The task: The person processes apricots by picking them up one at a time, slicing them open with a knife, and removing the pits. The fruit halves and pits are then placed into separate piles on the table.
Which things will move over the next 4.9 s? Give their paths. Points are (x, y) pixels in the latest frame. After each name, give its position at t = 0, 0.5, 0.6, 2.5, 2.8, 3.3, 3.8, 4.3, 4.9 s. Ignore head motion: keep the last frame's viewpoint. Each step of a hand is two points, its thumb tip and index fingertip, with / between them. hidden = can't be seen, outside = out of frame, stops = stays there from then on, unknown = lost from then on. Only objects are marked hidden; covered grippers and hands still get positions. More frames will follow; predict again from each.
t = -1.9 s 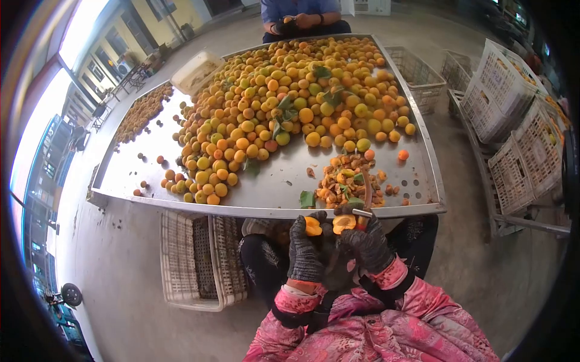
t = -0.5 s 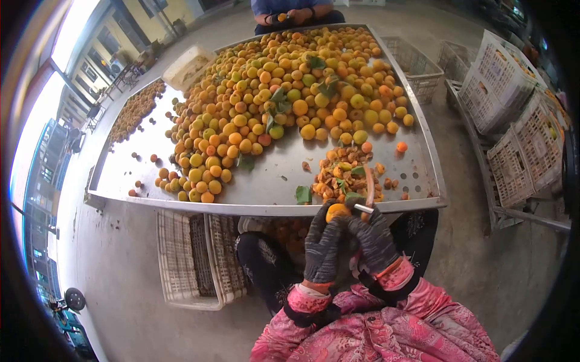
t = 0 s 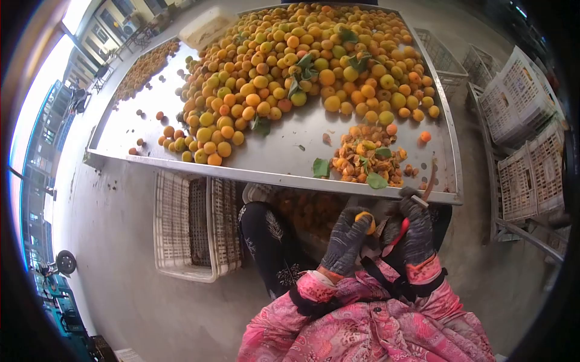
curved knife with red handle: (420, 200) (431, 197) (430, 196) (357, 177) (341, 185) (379, 140) (378, 146) (372, 139) (357, 157)
split apricot: (365, 223) (346, 240) (343, 236) (339, 186) (330, 195) hidden hidden hidden hidden
yellow-orange apricot: (333, 103) (333, 103) (333, 103) (333, 103) (333, 103) (333, 103) (339, 102) (350, 122) (335, 150)
left hand: (364, 218)/(367, 212) (340, 231)/(355, 230) (330, 225)/(351, 225) (319, 169)/(343, 172) (318, 183)/(333, 183) (312, 171)/(313, 168) (345, 99)/(331, 98) (338, 116)/(349, 115) (305, 134)/(340, 143)
right hand: (407, 202)/(402, 196) (412, 195)/(407, 181) (408, 193)/(404, 179) (349, 186)/(350, 166) (340, 191)/(346, 176) (374, 150)/(377, 147) (374, 158)/(374, 152) (367, 154)/(371, 137) (356, 179)/(363, 157)

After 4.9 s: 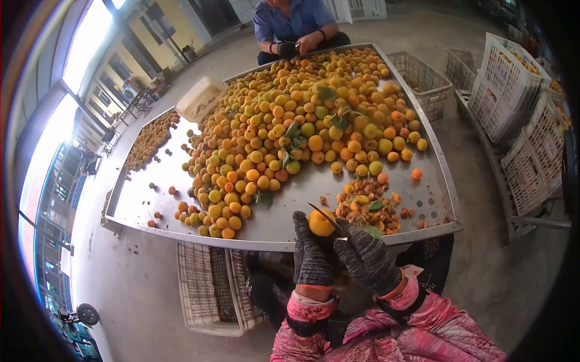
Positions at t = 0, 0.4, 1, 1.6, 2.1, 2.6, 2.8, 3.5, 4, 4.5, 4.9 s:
curved knife with red handle: (337, 230) (337, 234) (345, 227) (353, 232) (351, 232) (350, 229) (351, 225) (352, 237) (352, 234) (347, 229) (346, 235)
yellow-orange apricot: (322, 223) (326, 230) (334, 223) (339, 227) (334, 228) (333, 224) (338, 225) (336, 237) (336, 228) (337, 235) (335, 240)
left hand: (292, 216)/(327, 214) (298, 227)/(327, 222) (333, 234)/(331, 224) (336, 226)/(338, 214) (332, 232)/(331, 220) (334, 233)/(328, 218) (341, 237)/(336, 222) (335, 245)/(331, 223) (333, 234)/(336, 226) (347, 235)/(343, 222) (343, 238)/(339, 230)
right hand: (338, 249)/(343, 227) (338, 260)/(341, 240) (347, 253)/(346, 235) (359, 259)/(352, 242) (353, 261)/(345, 243) (348, 259)/(339, 242) (351, 255)/(350, 235) (360, 265)/(349, 251) (355, 263)/(347, 247) (356, 267)/(346, 252) (357, 270)/(347, 254)

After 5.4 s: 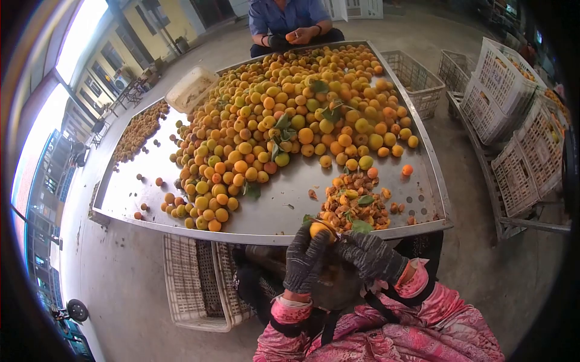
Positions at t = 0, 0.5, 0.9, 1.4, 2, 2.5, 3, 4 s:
curved knife with red handle: (335, 233) (334, 235) (331, 237) (330, 241) (344, 252) (344, 241) (338, 249) (344, 240)
yellow-orange apricot: (322, 232) (318, 229) (319, 230) (316, 234) (301, 233) (336, 257) (332, 260) (285, 263)
left hand: (326, 233)/(329, 224) (318, 227)/(324, 225) (316, 229)/(319, 223) (309, 233)/(318, 229) (297, 230)/(306, 228) (326, 254)/(336, 251) (315, 253)/(324, 250) (271, 261)/(281, 248)
right hand: (348, 261)/(335, 248) (335, 261)/(329, 241) (334, 267)/(328, 246) (336, 266)/(324, 249) (343, 276)/(338, 266) (340, 273)/(331, 244) (327, 273)/(334, 243) (326, 249)/(320, 238)

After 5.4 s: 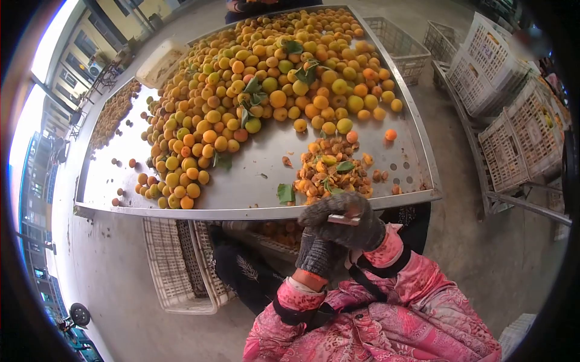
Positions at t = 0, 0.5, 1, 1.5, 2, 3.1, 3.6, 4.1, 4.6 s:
curved knife with red handle: (344, 219) (323, 228) (325, 199) (355, 160) (358, 162) (336, 151) (333, 159) (333, 165) (327, 170)
orange apricot: (320, 101) (320, 101) (320, 101) (320, 101) (317, 105) (314, 144) (310, 153) (316, 161) (314, 169)
left hand: (338, 222)/(340, 214) (297, 206)/(318, 210) (273, 227)/(286, 226) (301, 162)/(303, 165) (327, 104)/(308, 97) (321, 143)/(317, 131) (316, 147)/(319, 142) (322, 161)/(324, 157) (324, 166)/(327, 162)
right hand: (315, 230)/(307, 216) (321, 234)/(313, 213) (315, 218)/(315, 200) (352, 173)/(355, 165) (357, 175)/(354, 169) (340, 175)/(336, 154) (343, 187)/(335, 168) (340, 193)/(334, 174) (336, 196)/(331, 176)

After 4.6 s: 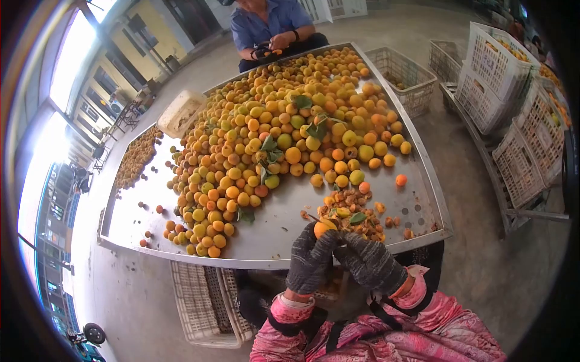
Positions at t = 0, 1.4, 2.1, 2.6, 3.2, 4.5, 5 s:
curved knife with red handle: (334, 231) (334, 253) (372, 231) (387, 238) (365, 253) (322, 278) (353, 227)
orange apricot: (324, 229) (292, 272) (308, 274) (328, 274) hidden hidden hidden
left hand: (330, 231)/(334, 225) (283, 263)/(301, 254) (307, 266)/(313, 257) (316, 263)/(329, 260) (351, 268)/(343, 256) (312, 264)/(327, 268) (302, 273)/(302, 261)
right hand: (343, 253)/(338, 235) (322, 271)/(318, 256) (358, 231)/(351, 212) (364, 233)/(364, 218) (329, 254)/(328, 246) (324, 286)/(314, 271) (347, 235)/(352, 213)

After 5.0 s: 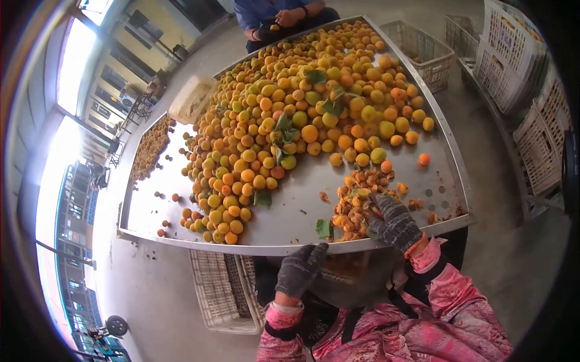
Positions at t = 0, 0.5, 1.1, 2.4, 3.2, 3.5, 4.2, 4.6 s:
curved knife with red handle: (375, 211) (382, 196) (389, 203) (354, 217) (339, 230) (344, 233) (348, 236) (352, 235)
large orange apricot: (310, 133) (310, 132) (319, 151) (318, 197) (322, 218) (329, 230) (326, 231) (335, 228)
left hand: (321, 260)/(321, 247) (318, 133)/(297, 124) (324, 150)/(308, 143) (298, 201)/(324, 192) (303, 228)/(332, 211) (317, 234)/(325, 216) (320, 237)/(317, 215) (327, 233)/(340, 227)
right hand: (369, 219)/(373, 195) (383, 215)/(384, 193) (385, 223)/(386, 204) (360, 239)/(353, 221) (341, 252)/(342, 231) (357, 259)/(344, 245) (361, 261)/(348, 248) (354, 263)/(348, 244)

